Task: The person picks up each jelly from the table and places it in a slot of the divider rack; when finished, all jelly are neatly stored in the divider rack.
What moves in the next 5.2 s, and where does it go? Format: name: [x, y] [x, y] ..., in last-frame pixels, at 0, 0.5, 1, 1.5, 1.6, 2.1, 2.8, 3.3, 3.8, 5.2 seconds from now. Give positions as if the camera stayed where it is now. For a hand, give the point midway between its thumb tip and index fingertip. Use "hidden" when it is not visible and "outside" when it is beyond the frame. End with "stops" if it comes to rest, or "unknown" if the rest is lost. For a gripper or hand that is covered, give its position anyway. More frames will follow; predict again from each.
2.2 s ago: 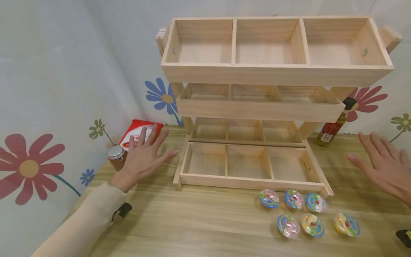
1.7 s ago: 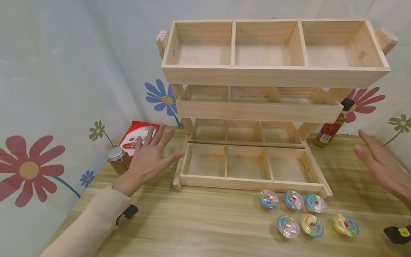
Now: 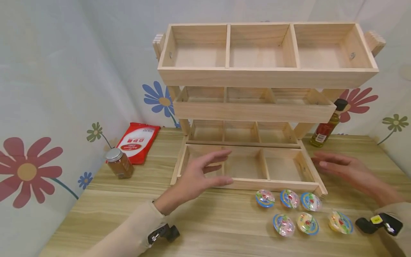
pink jelly cup: [284, 226] [284, 226] [284, 226] [284, 226] [284, 226] [284, 226] [284, 226] [284, 226] [285, 225] [289, 180]
left hand: [227, 164] [247, 181] [269, 204] [279, 215] [280, 217] [282, 220] [280, 225] [279, 226] [279, 223] [285, 179]

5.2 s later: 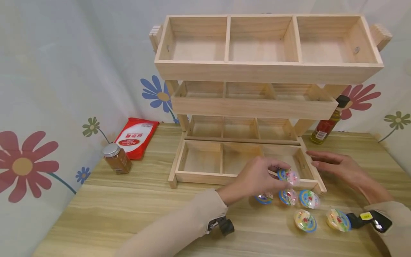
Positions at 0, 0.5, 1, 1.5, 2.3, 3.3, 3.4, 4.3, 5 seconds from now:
pink jelly cup: [288, 178] [290, 164] [293, 157] [292, 153] [290, 154] [293, 155] [293, 155] [293, 158] [292, 159]
left hand: [284, 177] [287, 164] [289, 157] [288, 154] [286, 154] [290, 155] [290, 155] [287, 158] [282, 156]

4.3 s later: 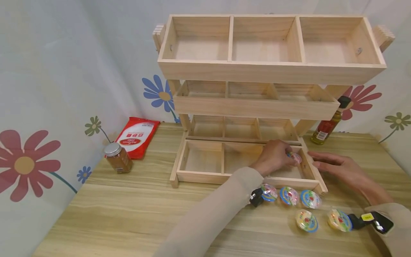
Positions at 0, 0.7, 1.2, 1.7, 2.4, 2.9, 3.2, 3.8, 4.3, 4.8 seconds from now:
left hand: [289, 159] [283, 156] [279, 166] [268, 179] [264, 189] [265, 191] [265, 190] [266, 194] stops

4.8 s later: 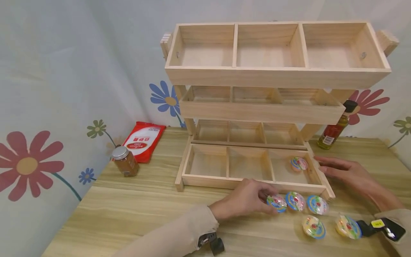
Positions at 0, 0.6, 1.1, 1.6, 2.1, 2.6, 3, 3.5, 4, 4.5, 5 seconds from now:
pink jelly cup: [277, 203] [277, 203] [277, 204] [277, 202] [280, 192] [291, 179] [298, 173] [301, 170] [302, 172] stops
left hand: [271, 201] [271, 202] [271, 202] [272, 201] [274, 192] [287, 180] [292, 173] [297, 169] [297, 172] stops

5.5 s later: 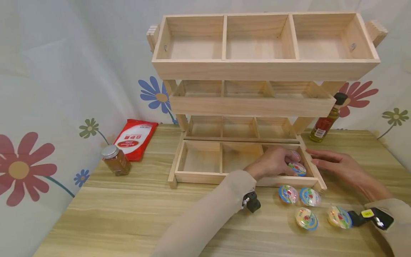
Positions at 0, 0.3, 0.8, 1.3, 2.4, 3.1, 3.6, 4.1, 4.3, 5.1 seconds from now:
left hand: [291, 167] [291, 168] [290, 169] [289, 170] [286, 167] [289, 179] [290, 187] [288, 190] [285, 192] [283, 193]

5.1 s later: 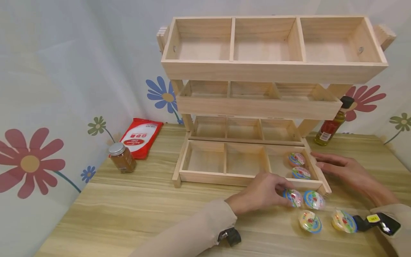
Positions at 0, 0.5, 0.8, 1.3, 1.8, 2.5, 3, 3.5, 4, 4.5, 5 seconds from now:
pink jelly cup: [292, 198] [293, 198] [293, 198] [294, 199] [293, 199] [292, 185] [277, 161] [263, 150] [257, 148] [255, 152] [256, 153]
left hand: [287, 195] [287, 197] [288, 197] [288, 198] [289, 197] [288, 184] [272, 162] [260, 150] [255, 148] [252, 152] [252, 153]

